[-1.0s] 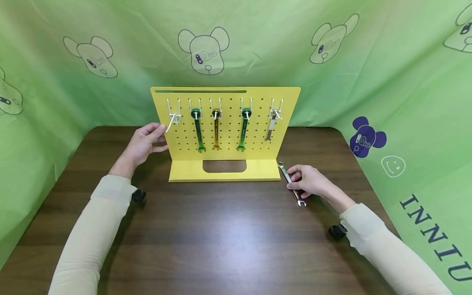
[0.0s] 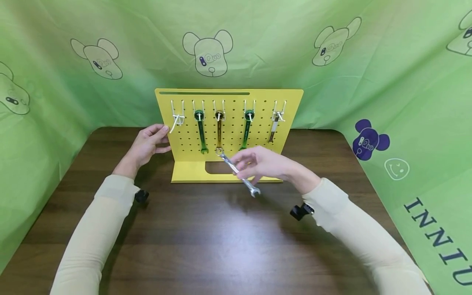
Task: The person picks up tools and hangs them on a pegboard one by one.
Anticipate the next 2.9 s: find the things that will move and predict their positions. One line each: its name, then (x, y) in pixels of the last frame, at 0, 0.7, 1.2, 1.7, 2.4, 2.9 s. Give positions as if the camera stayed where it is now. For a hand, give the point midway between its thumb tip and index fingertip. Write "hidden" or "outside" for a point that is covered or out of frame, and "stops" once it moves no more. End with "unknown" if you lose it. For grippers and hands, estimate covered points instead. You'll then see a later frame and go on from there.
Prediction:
silver combination wrench: (239, 174) (188, 158) (188, 155) (190, 149) (188, 141) (185, 137)
right hand: (246, 172) (196, 157) (196, 153) (200, 153) stops

